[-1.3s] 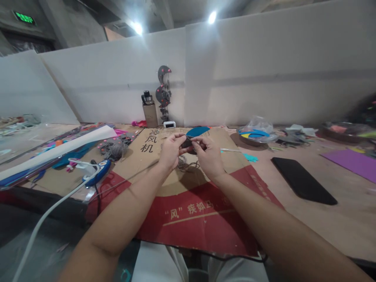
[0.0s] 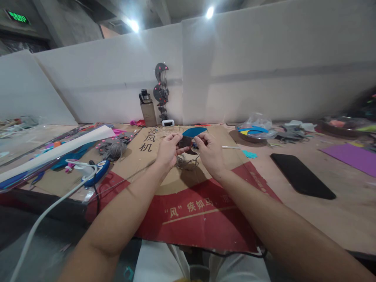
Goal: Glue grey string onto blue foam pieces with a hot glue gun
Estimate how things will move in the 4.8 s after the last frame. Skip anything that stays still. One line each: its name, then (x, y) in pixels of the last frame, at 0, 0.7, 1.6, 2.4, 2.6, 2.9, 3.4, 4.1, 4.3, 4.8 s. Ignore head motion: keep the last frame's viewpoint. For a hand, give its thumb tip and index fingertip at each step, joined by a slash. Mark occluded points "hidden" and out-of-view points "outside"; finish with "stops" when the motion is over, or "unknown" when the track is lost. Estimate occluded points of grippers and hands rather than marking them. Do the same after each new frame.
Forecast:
left hand: (183, 135)/(181, 136) (183, 135)/(186, 134) (186, 135)/(185, 136) (185, 136)/(185, 137) (186, 138)/(184, 136) (189, 139)/(188, 140) (189, 143)/(189, 144) (188, 138)/(187, 137) (187, 137)/(186, 138) (182, 135)/(184, 136)
right hand: (196, 136)/(195, 142) (193, 137)/(198, 141) (196, 136)/(200, 140) (193, 138)/(197, 142) (196, 136)/(198, 141) (200, 135)/(200, 140) (190, 141)/(188, 142) (194, 139)/(192, 139) (194, 139)/(191, 140) (193, 139)/(195, 132)

